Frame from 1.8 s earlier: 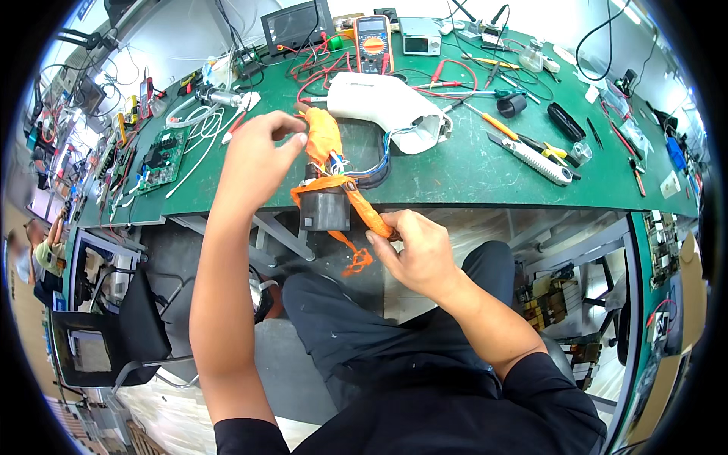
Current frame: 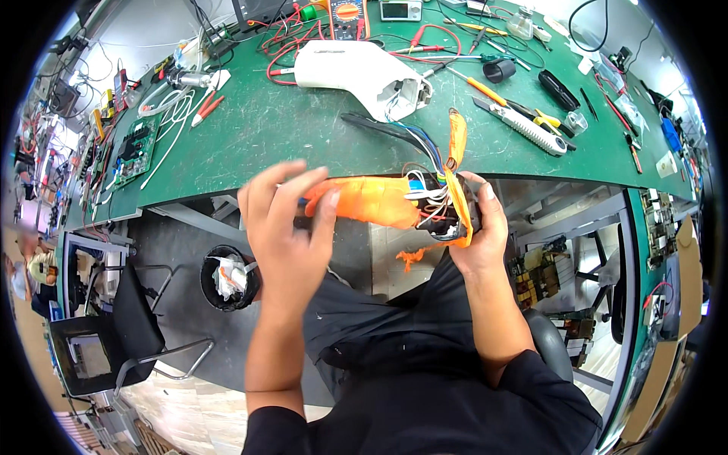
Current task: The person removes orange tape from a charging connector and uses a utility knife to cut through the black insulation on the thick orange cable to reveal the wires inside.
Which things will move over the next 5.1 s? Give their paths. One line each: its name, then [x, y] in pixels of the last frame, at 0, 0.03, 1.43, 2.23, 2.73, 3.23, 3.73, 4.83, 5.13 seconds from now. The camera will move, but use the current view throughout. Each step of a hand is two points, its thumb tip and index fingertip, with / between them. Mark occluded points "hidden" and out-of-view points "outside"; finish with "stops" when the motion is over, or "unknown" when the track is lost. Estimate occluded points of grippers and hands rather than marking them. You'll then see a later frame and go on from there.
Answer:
black charging connector with colored wires: [453, 216] [454, 215] [479, 199] [447, 129] [449, 116] [460, 116] [439, 136] [416, 139] [412, 135]
long orange tape strip: [462, 225] [464, 224] [500, 195] [466, 159] [466, 152] [482, 149] [446, 176] [429, 189] [421, 187]
tube-shaped wrap of orange tape: [366, 200] [367, 203] [392, 251] [329, 89] [351, 48] [366, 43] [350, 82] [327, 124] [323, 126]
left hand: [328, 193]/[326, 183] [324, 181]/[321, 168] [344, 222]/[367, 224] [326, 86]/[326, 72] [336, 63]/[337, 63] [354, 51]/[337, 55] [338, 92]/[338, 98] [253, 46]/[257, 53] [256, 41]/[258, 48]
right hand: [489, 186]/[457, 175] [490, 184]/[459, 174] [512, 160]/[464, 148] [479, 87]/[434, 102] [466, 98]/[432, 106] [487, 90]/[439, 104] [444, 139]/[442, 96] [420, 168]/[435, 103] [415, 168]/[427, 108]

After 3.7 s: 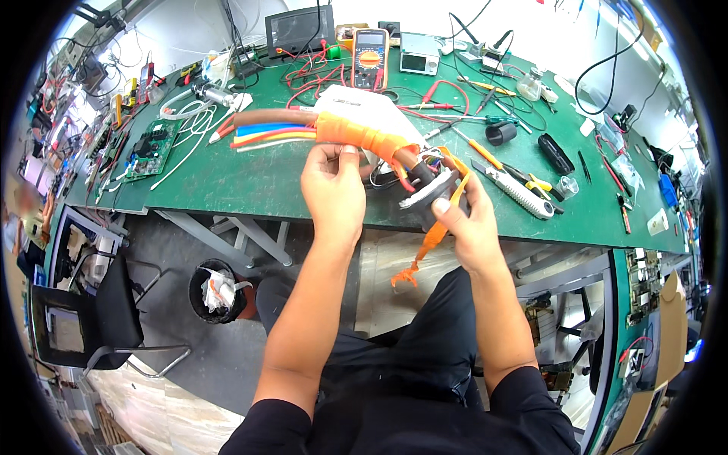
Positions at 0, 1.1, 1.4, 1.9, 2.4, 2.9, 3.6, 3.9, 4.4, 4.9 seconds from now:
black charging connector with colored wires: [435, 197] [414, 195] [412, 191] [454, 169] [441, 175] [486, 147] [458, 182] [464, 187] [450, 185] [453, 175]
long orange tape strip: [436, 233] [420, 241] [413, 239] [423, 221] [415, 226] [440, 204] [458, 216] [467, 224] [454, 208] [454, 206]
tube-shaped wrap of orange tape: [364, 136] [338, 170] [334, 172] [390, 83] [372, 117] [476, 75] [416, 83] [429, 78] [367, 66] [113, 77]
left hand: [352, 143]/[350, 149] [283, 86]/[286, 93] [287, 82]/[287, 90] [321, 172]/[328, 185] [338, 159]/[348, 170] [298, 247]/[306, 274] [398, 131]/[377, 106] [462, 101]/[447, 86] [388, 47]/[388, 56] [94, 63]/[114, 58]
right hand: [437, 201]/[443, 159] [415, 222]/[436, 164] [410, 221]/[429, 168] [428, 201]/[442, 161] [414, 206]/[445, 171] [467, 148]/[474, 145] [490, 169]/[447, 162] [502, 165]/[446, 168] [477, 169]/[438, 173] [476, 161]/[445, 169]

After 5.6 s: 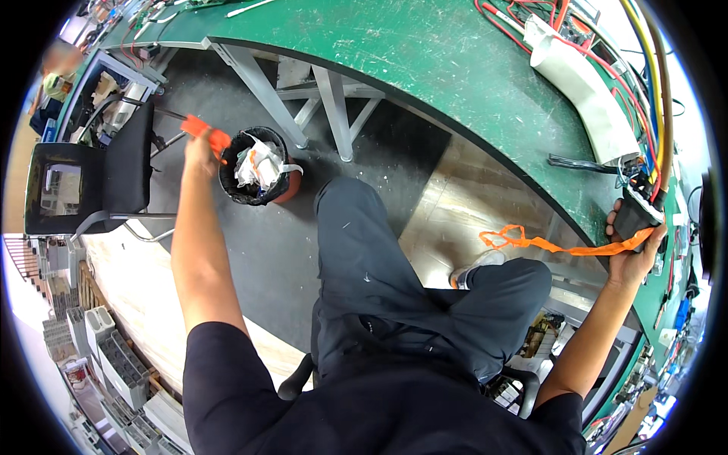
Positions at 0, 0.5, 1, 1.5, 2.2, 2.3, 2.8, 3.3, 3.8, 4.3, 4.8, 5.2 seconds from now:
black charging connector with colored wires: [636, 220] [629, 206] [618, 191] [612, 206] [618, 203] [616, 200] [625, 206] [614, 207] [617, 227] [630, 233] [633, 239] [636, 243]
long orange tape strip: [574, 249] [610, 237] [591, 239] [584, 257] [595, 242] [592, 241] [598, 240] [589, 245] [587, 248] [641, 279] [675, 261] [646, 234]
tube-shaped wrap of orange tape: [206, 134] [266, 173] stops
black cylindrical plastic cap: [647, 182] [647, 182] [647, 182] [645, 183] hidden hidden [247, 146] hidden hidden hidden hidden hidden
left hand: [213, 127]/[212, 128] [250, 109]/[256, 105] [683, 212]/[672, 190] [633, 193]/[636, 161] unknown
right hand: [663, 228]/[638, 194] [652, 217]/[624, 190] [615, 205]/[606, 191] [610, 203]/[609, 186] [608, 210]/[613, 192] [605, 210]/[611, 189] [616, 212]/[620, 196] [596, 222]/[617, 192] [591, 240]/[633, 198] [667, 250]/[672, 222] [691, 224]/[684, 198] [670, 146]/[661, 142]

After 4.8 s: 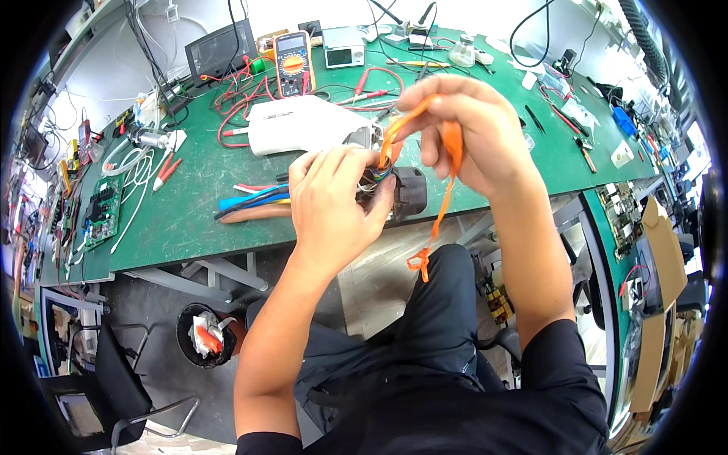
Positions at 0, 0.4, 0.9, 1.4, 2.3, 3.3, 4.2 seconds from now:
long orange tape strip: [453, 154] [425, 165] [425, 168] [462, 192] [446, 175] [464, 184] [449, 180]
left hand: [385, 182]/[374, 162] [380, 185]/[374, 145] [376, 162]/[373, 140] [372, 158]/[354, 129] [374, 161]/[361, 147] [375, 161]/[360, 146] [374, 159]/[369, 137]
right hand: [432, 108]/[400, 106] [369, 84]/[359, 95] [391, 83]/[383, 90] [448, 124]/[413, 136] [395, 100]/[393, 91] [418, 137]/[416, 128] [404, 106]/[404, 110]

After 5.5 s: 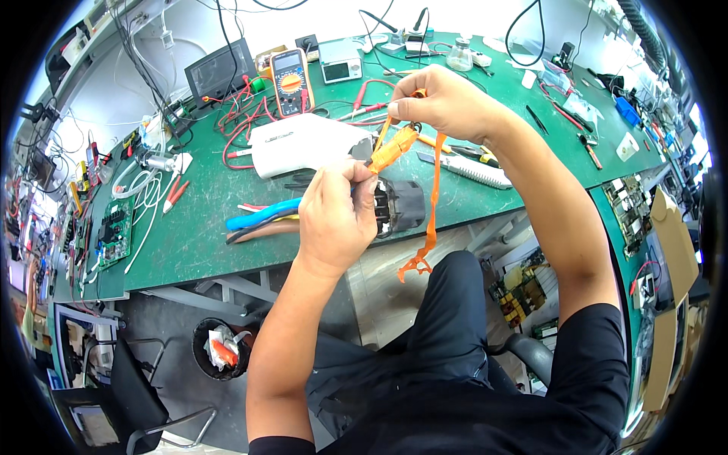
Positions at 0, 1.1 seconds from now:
right hand: [387, 112]/[396, 119] [430, 65]/[424, 76]

